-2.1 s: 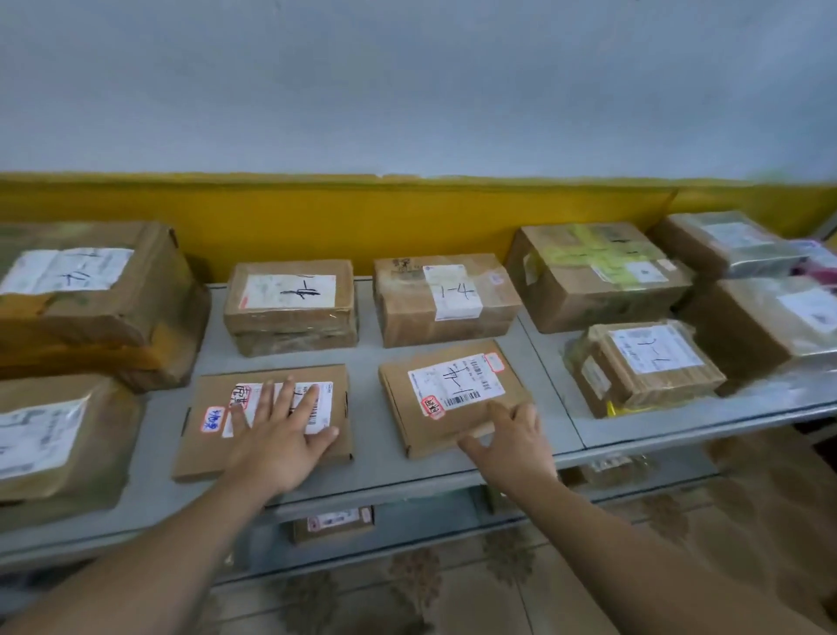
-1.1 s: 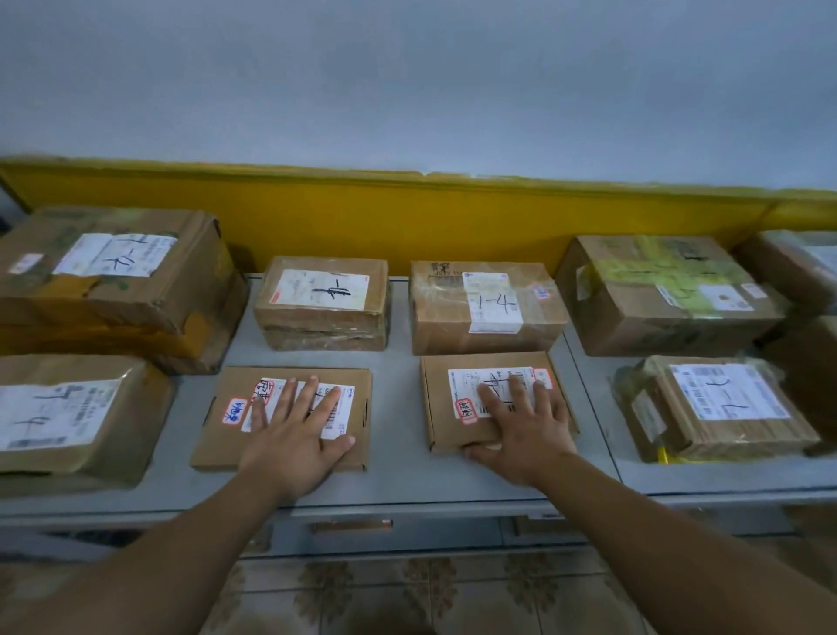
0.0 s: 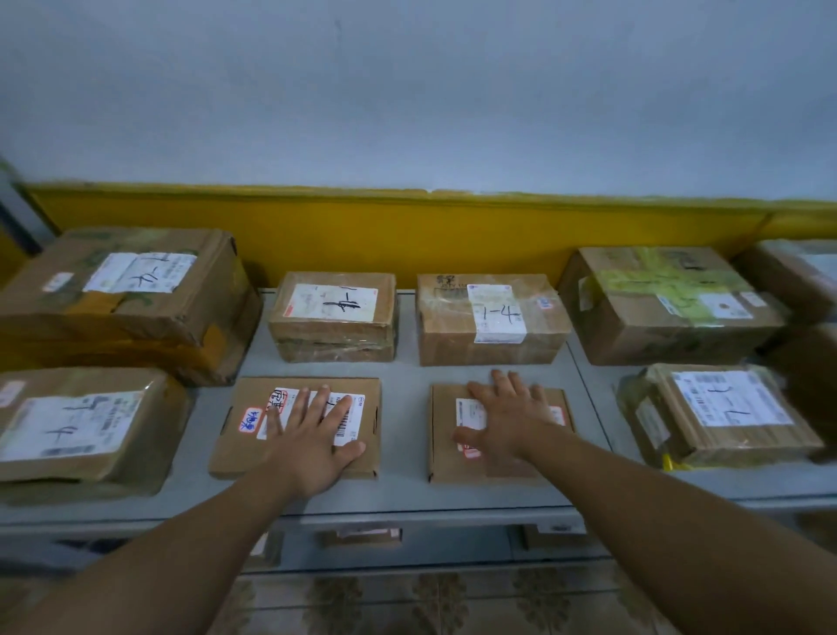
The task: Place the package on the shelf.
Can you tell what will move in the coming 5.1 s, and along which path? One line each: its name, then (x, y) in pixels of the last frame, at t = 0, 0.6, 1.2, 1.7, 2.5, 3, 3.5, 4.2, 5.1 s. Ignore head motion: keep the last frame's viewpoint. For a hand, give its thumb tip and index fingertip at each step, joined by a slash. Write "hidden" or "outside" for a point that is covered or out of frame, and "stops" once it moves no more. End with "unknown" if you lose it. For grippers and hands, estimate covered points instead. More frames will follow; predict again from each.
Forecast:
left hand: (364, 435)/(346, 390) (63, 418)/(72, 372) (21, 428)/(4, 388) outside (71, 285)/(57, 257) (77, 291)/(71, 258) (151, 396)/(175, 339) (262, 473)/(249, 401) (254, 432)/(243, 373)
right hand: (452, 430)/(468, 375) (160, 379)/(215, 327) (96, 412)/(151, 355) (60, 376)/(107, 331) (142, 272)/(194, 241) (143, 283)/(197, 248) (267, 364)/(314, 328) (329, 412)/(355, 373) (330, 378)/(364, 341)

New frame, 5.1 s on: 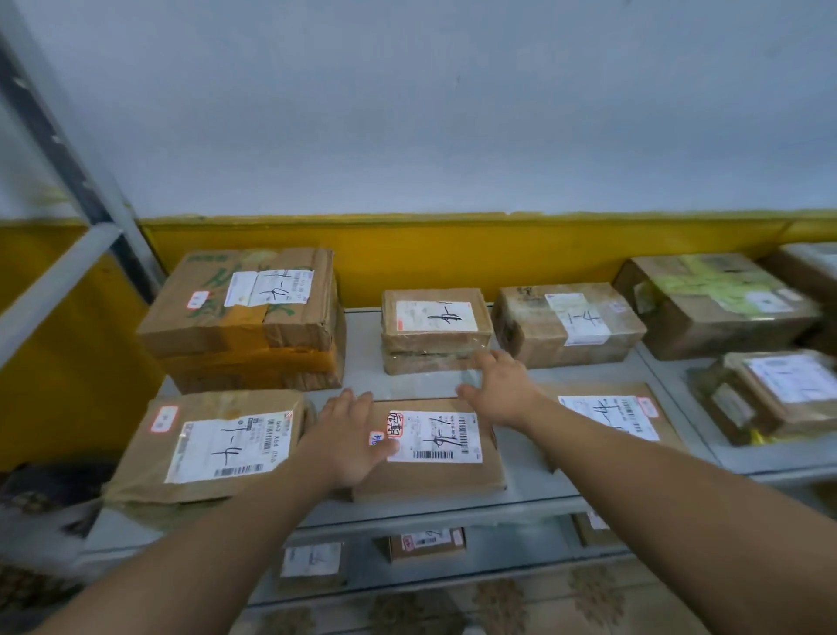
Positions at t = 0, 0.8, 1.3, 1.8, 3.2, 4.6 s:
left hand: (400, 436)/(372, 383) (411, 341)/(391, 306) (424, 344)/(398, 303) (535, 402)/(517, 357) (576, 403)/(540, 365) (592, 324)/(558, 296)
right hand: (458, 383)/(475, 348) (439, 310)/(459, 282) (463, 305)/(477, 278) (590, 374)/(598, 352) (626, 361)/(622, 335) (629, 303)/(622, 277)

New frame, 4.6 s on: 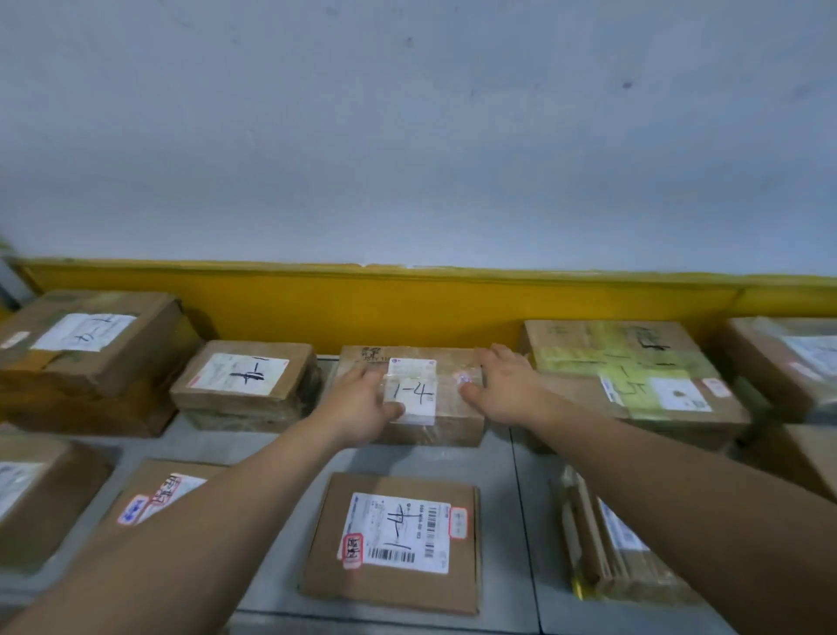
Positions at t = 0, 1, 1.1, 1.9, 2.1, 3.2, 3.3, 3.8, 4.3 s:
left hand: (403, 401)/(386, 362) (636, 548)/(590, 473) (663, 549)/(597, 473) (650, 564)/(588, 487) (649, 555)/(587, 485) (598, 393)/(562, 354) (597, 392)/(556, 360) (594, 401)/(549, 372) (753, 433)/(699, 381)
right hand: (460, 380)/(477, 345) (671, 495)/(681, 449) (668, 494)/(675, 447) (679, 516)/(684, 469) (671, 506)/(677, 461) (654, 367)/(669, 338) (644, 375)/(658, 346) (645, 375)/(651, 347) (835, 422)/outside

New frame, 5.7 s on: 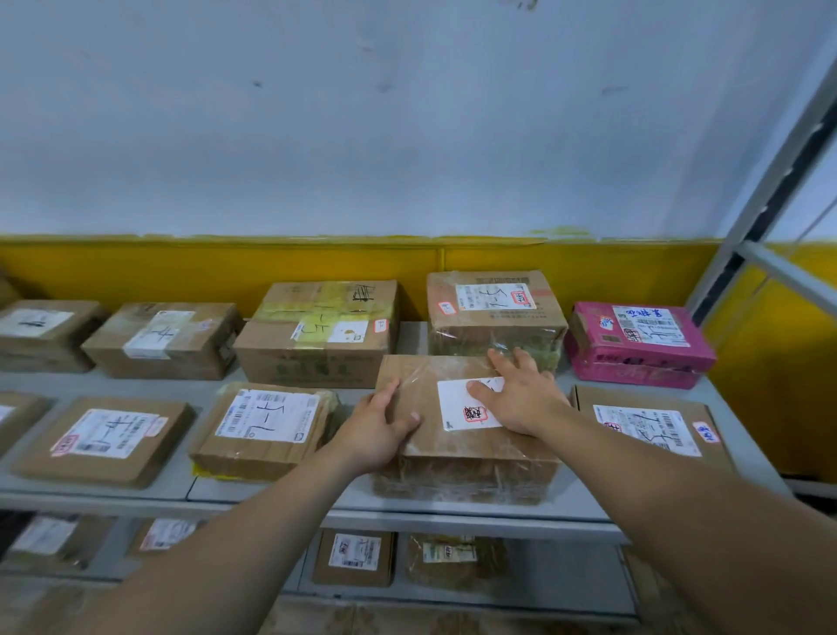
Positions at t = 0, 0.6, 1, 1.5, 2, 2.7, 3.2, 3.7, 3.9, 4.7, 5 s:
left hand: (419, 410)/(395, 371) (450, 333)/(432, 302) (475, 310)/(455, 283) (452, 316)/(427, 291) (550, 353)/(532, 321) (642, 443)/(605, 403) (650, 481)/(602, 441) (641, 454)/(596, 415) (644, 409)/(600, 367) (609, 345)/(574, 327) (620, 340)/(595, 325)
right hand: (469, 381)/(491, 348) (511, 312)/(532, 292) (506, 303)/(524, 282) (488, 306)/(505, 285) (588, 338)/(604, 329) (675, 415)/(683, 390) (661, 435)/(662, 399) (677, 411)/(684, 376) (676, 375)/(685, 356) (638, 324)/(657, 305) (640, 321)/(657, 301)

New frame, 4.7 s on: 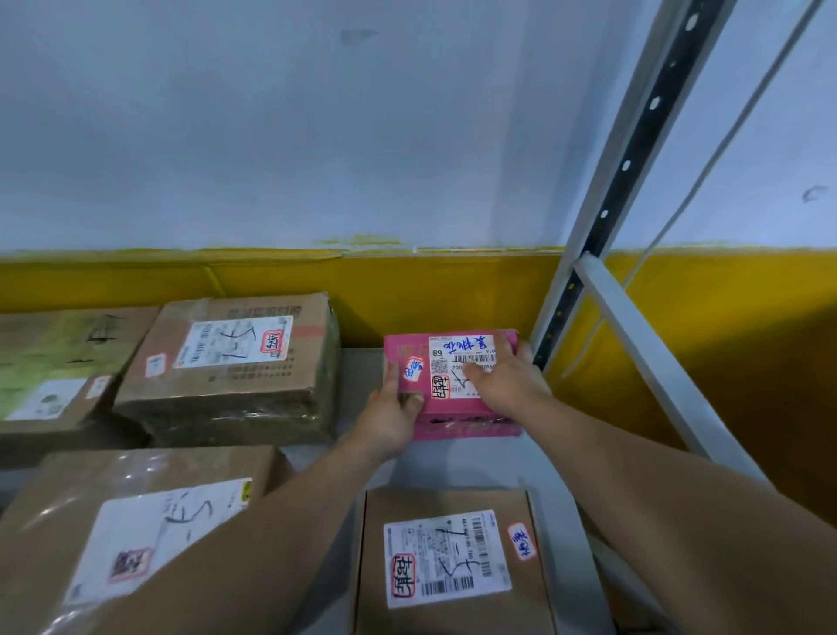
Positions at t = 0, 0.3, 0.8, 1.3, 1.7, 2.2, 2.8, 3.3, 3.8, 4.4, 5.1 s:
left hand: (424, 390)/(397, 360) (412, 399)/(398, 369) outside/(338, 534) outside outside outside outside/(267, 607) (289, 608)/(271, 583) (339, 576)/(321, 539) (340, 575)/(321, 540) (320, 576)/(301, 540)
right hand: (464, 360)/(498, 328) (452, 364)/(487, 329) (407, 535)/(447, 477) outside/(428, 623) outside outside (329, 595)/(344, 553) (340, 585)/(351, 545) (377, 536)/(394, 511) (393, 513)/(408, 488) (348, 507)/(353, 483)

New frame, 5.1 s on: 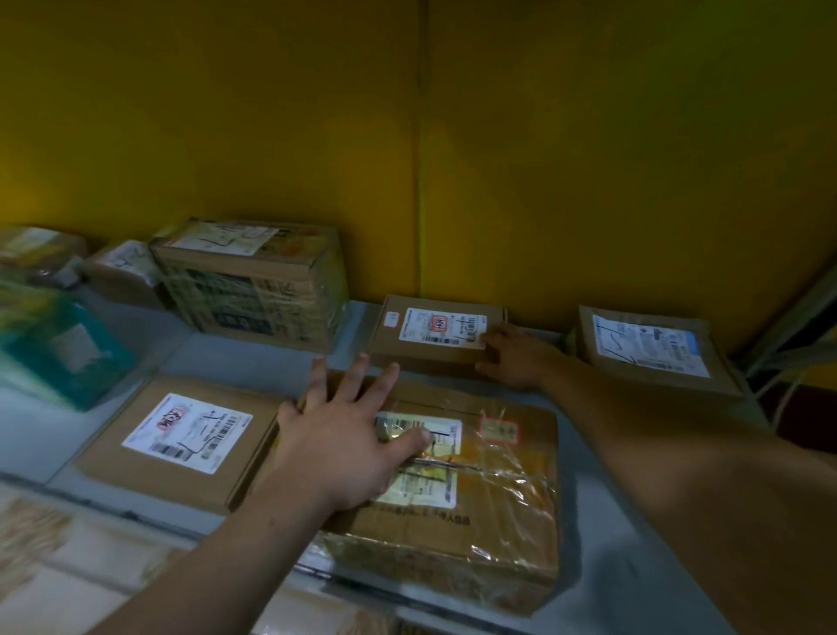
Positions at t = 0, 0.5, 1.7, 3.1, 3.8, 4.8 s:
left hand: (428, 426)/(394, 352) (410, 406)/(388, 349) (210, 398)/(201, 355) (64, 313)/(49, 275) (16, 295)/(20, 266) outside
right hand: (475, 362)/(484, 333) (446, 344)/(464, 314) (284, 376)/(344, 333) (210, 286)/(231, 220) (178, 293)/(207, 229) outside

